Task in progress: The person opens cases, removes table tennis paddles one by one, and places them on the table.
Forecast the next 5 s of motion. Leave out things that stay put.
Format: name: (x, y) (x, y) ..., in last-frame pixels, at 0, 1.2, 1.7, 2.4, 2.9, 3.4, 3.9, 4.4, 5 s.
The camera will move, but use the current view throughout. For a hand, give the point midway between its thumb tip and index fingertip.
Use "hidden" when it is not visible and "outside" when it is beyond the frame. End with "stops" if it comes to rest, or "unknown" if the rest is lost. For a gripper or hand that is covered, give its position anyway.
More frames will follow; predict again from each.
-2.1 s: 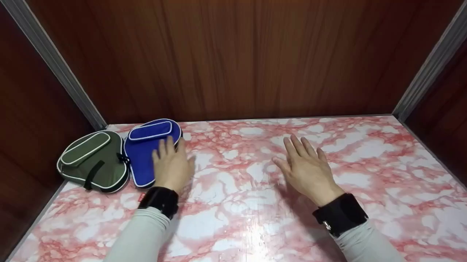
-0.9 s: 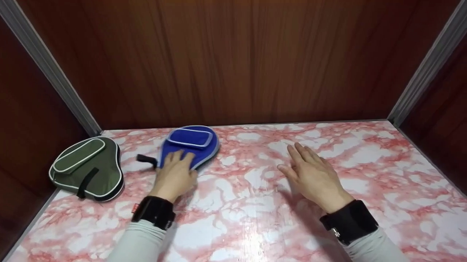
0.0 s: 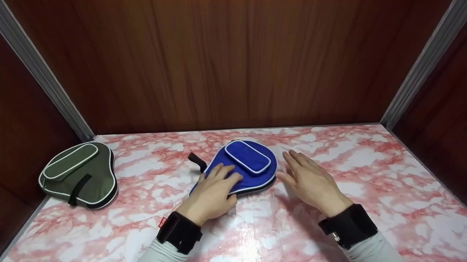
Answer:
blue paddle case: (237, 172) (249, 184) (248, 185) (247, 189) (248, 190) stops
left hand: (242, 183) (246, 197) (241, 191) (253, 187) (251, 188) (248, 189) (246, 188) (251, 195) (250, 195)
right hand: (284, 159) (279, 177) (275, 194) (277, 187) (286, 166) (287, 173) (293, 180) stops

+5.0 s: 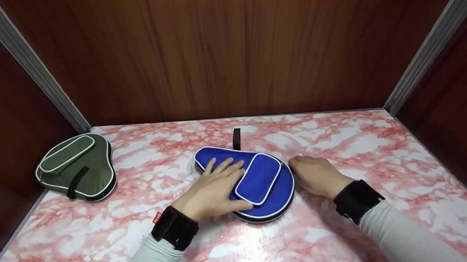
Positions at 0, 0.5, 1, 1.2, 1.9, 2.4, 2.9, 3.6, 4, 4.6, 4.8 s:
right hand: (296, 171) (299, 170) (302, 182) (303, 182) (305, 185) (302, 187) (303, 194) (303, 190) (304, 187) (304, 196) (303, 199)

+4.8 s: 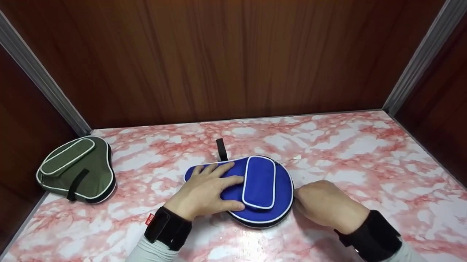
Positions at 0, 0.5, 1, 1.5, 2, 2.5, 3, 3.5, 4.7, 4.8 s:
blue paddle case: (245, 188) (245, 188) (245, 184) (246, 182) (246, 182) (245, 182) (246, 178) (252, 179) stops
left hand: (248, 190) (249, 188) (243, 188) (246, 185) (246, 186) (246, 186) (249, 180) (252, 185) stops
right hand: (301, 201) (302, 206) (302, 193) (301, 188) (302, 196) (293, 205) (296, 200) (303, 187) (290, 203) (290, 203)

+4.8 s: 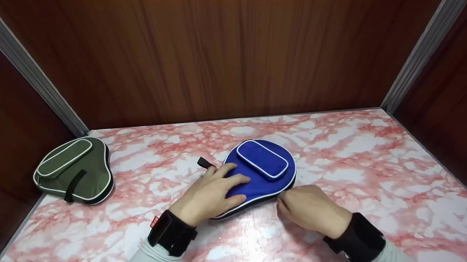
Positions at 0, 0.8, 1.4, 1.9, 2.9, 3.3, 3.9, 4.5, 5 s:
left hand: (251, 185) (264, 197) (264, 197) unknown
right hand: (288, 202) (298, 181) (292, 186) (288, 195) (286, 205) (286, 202) (294, 194) (297, 203) (298, 212)

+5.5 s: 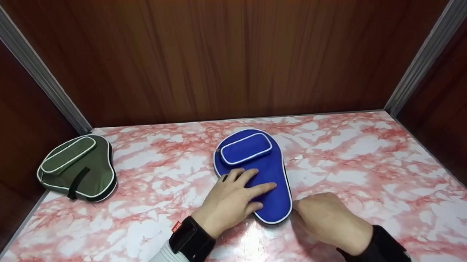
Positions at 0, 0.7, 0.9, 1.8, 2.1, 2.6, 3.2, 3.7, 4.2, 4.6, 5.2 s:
left hand: (273, 191) (274, 189) (274, 190) (273, 189) (272, 189) (272, 189) (271, 189) (270, 191) (271, 186) (280, 179) (275, 180)
right hand: (301, 213) (306, 210) (303, 215) (287, 233) (282, 232) (269, 224) (262, 220) (294, 189) (293, 174) (291, 177) (288, 184)

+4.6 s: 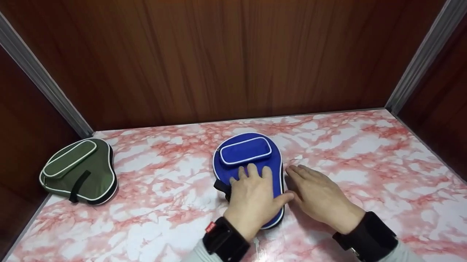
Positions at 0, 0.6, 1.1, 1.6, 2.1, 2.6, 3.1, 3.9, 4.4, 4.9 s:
blue paddle case: (251, 177) (256, 176) (257, 175) (251, 177) (241, 178) stops
red table tennis paddle: hidden hidden (268, 160) (268, 160) (268, 160) (268, 160) (261, 156) (258, 159) (263, 157) (268, 153)
left hand: (280, 180) (274, 181) (259, 179) (230, 173) (203, 170) (201, 181) (203, 181) (206, 182) stops
right hand: (291, 177) (288, 184) (289, 185) (289, 183) (289, 182) (287, 175) (269, 185) (275, 187) (286, 178) (293, 171)

